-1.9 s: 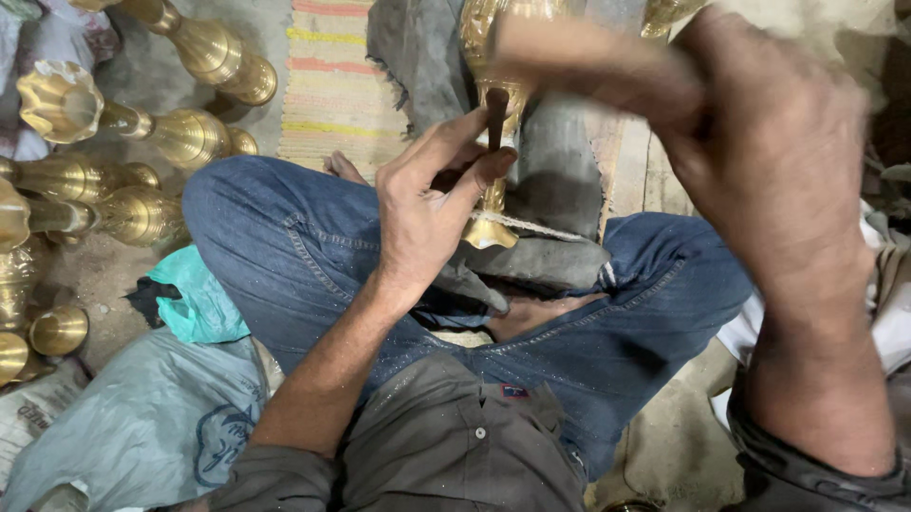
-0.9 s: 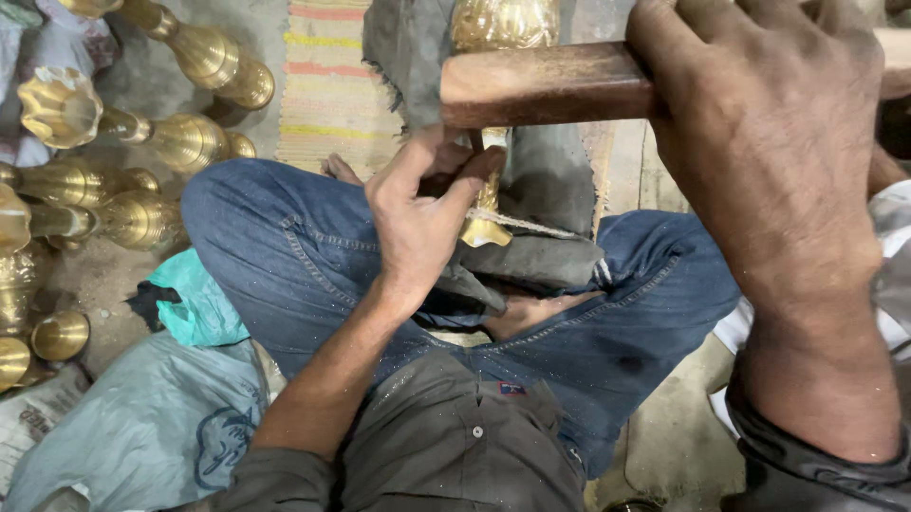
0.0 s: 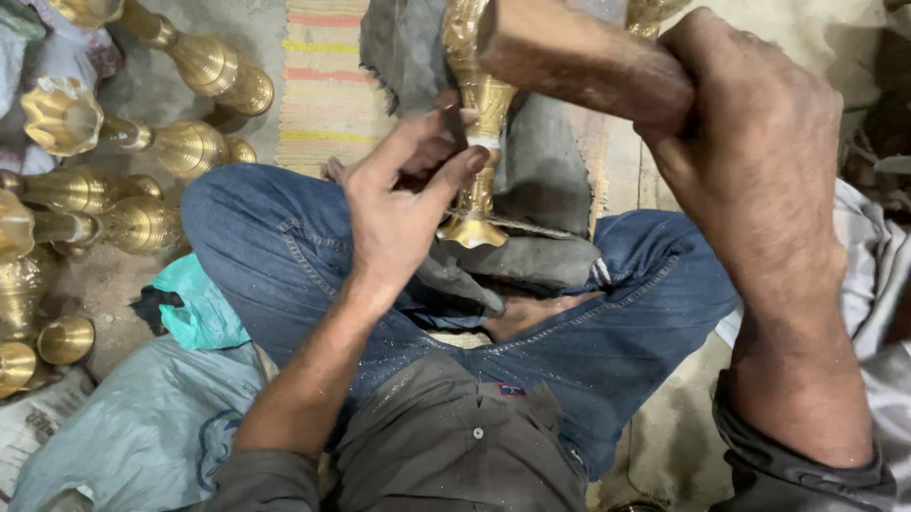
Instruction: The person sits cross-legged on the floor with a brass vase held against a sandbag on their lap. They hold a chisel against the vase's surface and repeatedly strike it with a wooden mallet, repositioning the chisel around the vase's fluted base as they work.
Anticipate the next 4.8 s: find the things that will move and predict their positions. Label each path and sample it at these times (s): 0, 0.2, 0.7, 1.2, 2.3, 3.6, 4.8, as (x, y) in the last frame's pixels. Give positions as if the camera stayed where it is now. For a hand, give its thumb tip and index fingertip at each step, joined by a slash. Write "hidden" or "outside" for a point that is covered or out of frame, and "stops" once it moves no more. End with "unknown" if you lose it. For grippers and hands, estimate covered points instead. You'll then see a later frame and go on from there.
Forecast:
wooden mallet: (605, 65) (586, 78) (697, 34) (645, 52) (606, 74) (572, 94) (618, 62)
dark metal chisel: (454, 122) (480, 129) (490, 121) (492, 122) (490, 123) (483, 134) (492, 119)
left hand: (479, 161)/(468, 118) (482, 165)/(477, 121) (494, 165)/(482, 124) (495, 165)/(485, 126) (491, 168)/(484, 125) (487, 170)/(490, 130) (490, 160)/(488, 117)
right hand: (657, 113)/(682, 83) (632, 110)/(645, 66) (623, 68)/(650, 65) (609, 100)/(651, 70) (617, 109)/(632, 82) (606, 107)/(642, 83) (610, 100)/(653, 68)

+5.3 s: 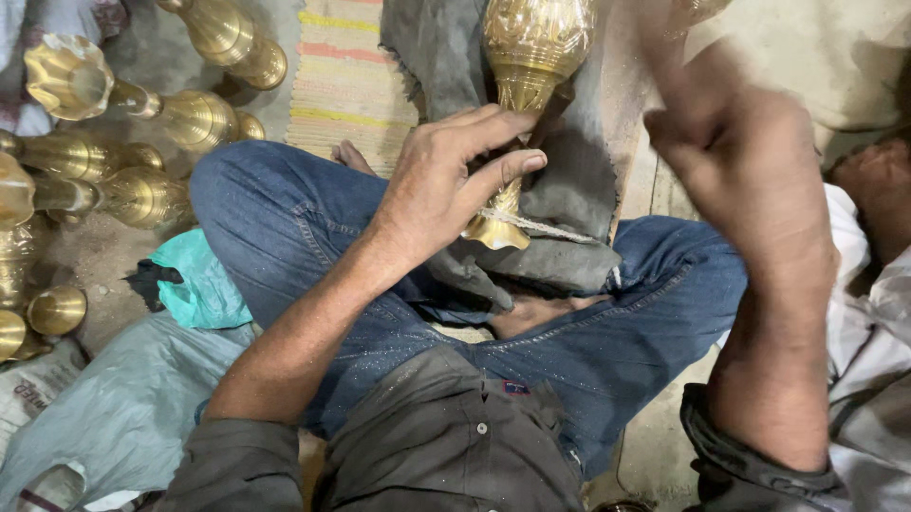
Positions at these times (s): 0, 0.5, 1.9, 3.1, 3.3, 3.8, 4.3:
wooden mallet: (680, 71) (665, 66) outside (657, 145) (658, 147) (712, 159) (712, 154)
dark metal chisel: (541, 122) (517, 130) (559, 129) (566, 132) stops
left hand: (536, 162)/(525, 135) (514, 172)/(513, 123) (548, 164)/(553, 112) (552, 170)/(562, 122) (550, 169)/(564, 125) (547, 172)/(563, 131) (539, 172)/(557, 132)
right hand: (657, 138)/(689, 95) (673, 115)/(713, 93) outside (668, 178)/(699, 164) (669, 175)/(704, 162) (665, 184)/(699, 181) (684, 183)/(706, 177)

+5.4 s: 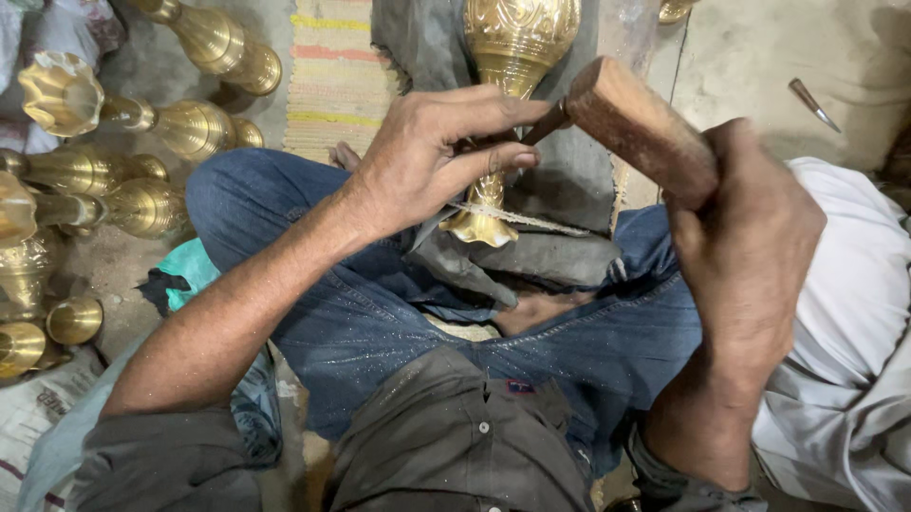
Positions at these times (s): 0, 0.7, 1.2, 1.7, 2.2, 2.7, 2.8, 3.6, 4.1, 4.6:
wooden mallet: (648, 134) (771, 126) (698, 194) (664, 137) (682, 100) (735, 97) (630, 153) (511, 211) (629, 166) (643, 127)
dark metal chisel: (544, 125) (570, 131) (573, 147) (506, 122) (526, 125) (539, 139) (523, 150) (457, 141) (526, 124) (549, 132)
left hand: (527, 162)/(550, 111) (545, 169)/(556, 121) (545, 180)/(562, 138) (496, 163)/(504, 106) (508, 164)/(519, 117) (510, 179)/(533, 134) (498, 171)/(519, 129) (451, 188)/(447, 149) (519, 170)/(518, 120) (544, 176)/(539, 122)
right hand: (669, 168)/(711, 158) (669, 182)/(703, 173) (667, 210)/(688, 200) (649, 170)/(688, 164) (681, 125)/(712, 117) (675, 164)/(708, 133) (652, 180)/(668, 154) (529, 251)/(549, 224) (584, 216)/(616, 191) (649, 189)/(676, 128)

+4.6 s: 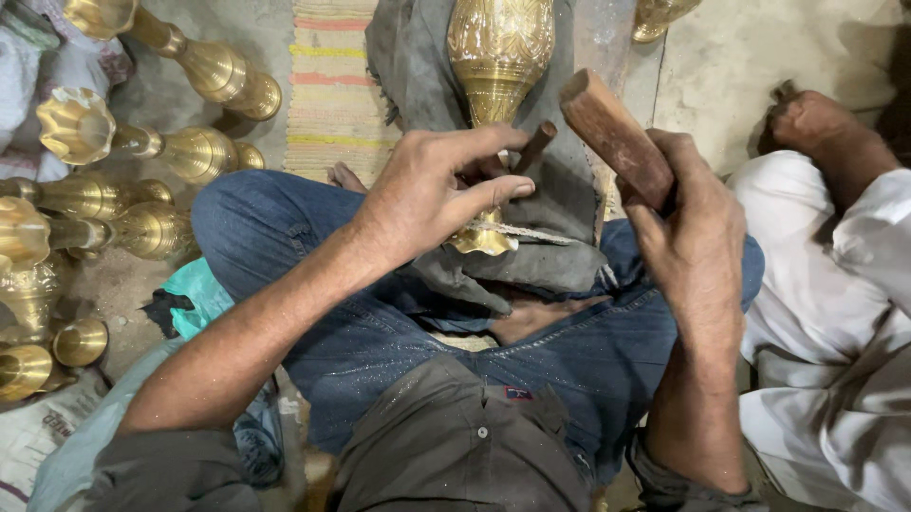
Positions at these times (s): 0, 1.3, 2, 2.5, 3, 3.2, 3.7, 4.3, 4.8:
wooden mallet: (621, 142) (635, 176) (632, 196) (632, 207) (695, 194) (687, 192) (682, 185) (630, 208) (651, 194)
dark metal chisel: (532, 149) (535, 166) (553, 168) (561, 173) (555, 176) (555, 179) (550, 175) stops
left hand: (529, 190)/(523, 140) (522, 201)/(529, 161) (539, 202)/(548, 160) (543, 205)/(549, 171) (539, 204)/(548, 171) (536, 208)/(545, 177) (530, 207)/(542, 171) stops
right hand: (630, 199)/(651, 143) (637, 224)/(661, 193) (640, 230)/(661, 192) (642, 235)/(667, 217) (630, 235)/(660, 224) (627, 237)/(658, 218) (634, 227)/(663, 208) (643, 241)/(664, 226) (659, 235)/(666, 209)

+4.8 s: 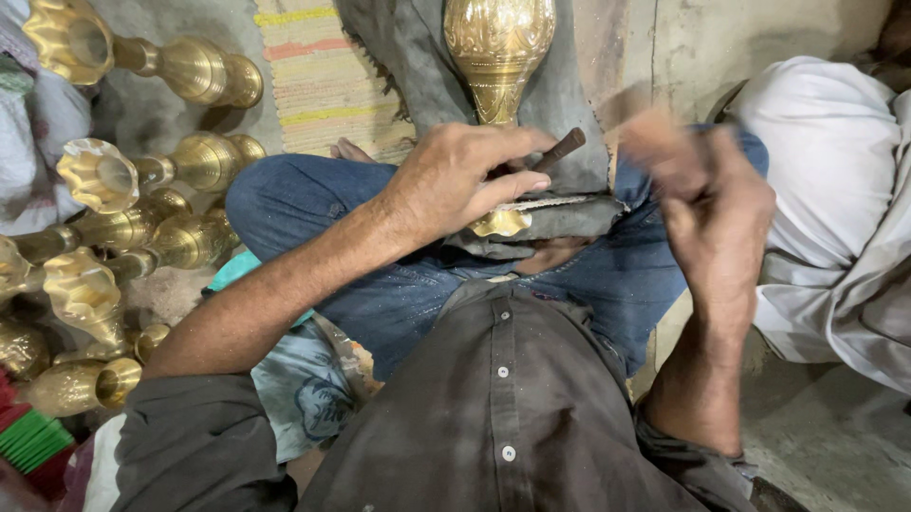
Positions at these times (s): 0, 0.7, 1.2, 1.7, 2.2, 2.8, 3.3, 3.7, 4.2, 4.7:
wooden mallet: (660, 148) (662, 134) (730, 105) (682, 127) (637, 138) (679, 104) (674, 122) (694, 101) (691, 86) (709, 83)
dark metal chisel: (557, 151) (553, 146) (547, 148) (546, 146) (547, 145) (544, 148) (545, 143) (541, 143) stops
left hand: (543, 185)/(550, 145) (539, 183)/(544, 145) (535, 183)/(541, 144) (533, 183)/(540, 146) (532, 181)/(538, 141) (529, 186)/(534, 147) (530, 180)/(533, 143) stops
right hand: (670, 187)/(676, 163) (664, 173)/(675, 142) (659, 157)/(682, 152) (661, 169)/(675, 150) (666, 158)/(690, 137) (660, 161)/(678, 139) (658, 156)/(672, 145) (665, 150)/(687, 134) (658, 164)/(676, 131) (667, 133)/(698, 122)

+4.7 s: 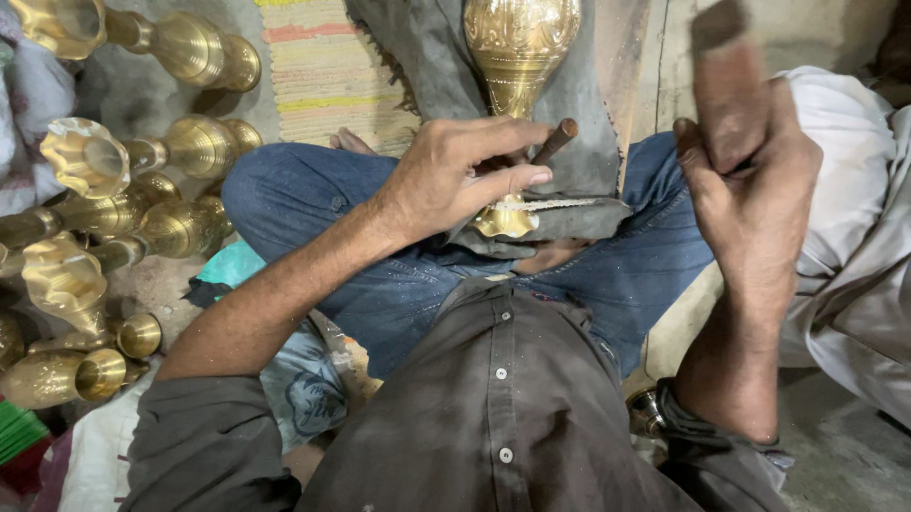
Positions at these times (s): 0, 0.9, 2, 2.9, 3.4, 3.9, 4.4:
wooden mallet: (730, 91) (642, 131) (695, 88) (677, 89) (646, 122) (654, 112) (701, 77)
dark metal chisel: (552, 144) (547, 142) (538, 142) (535, 137) stops
right hand: (684, 140)/(717, 130) (671, 153)/(702, 136) (670, 137)/(704, 122) (682, 128)/(713, 120) (670, 144)/(696, 119) (675, 139)/(701, 109) (666, 139)/(702, 111)

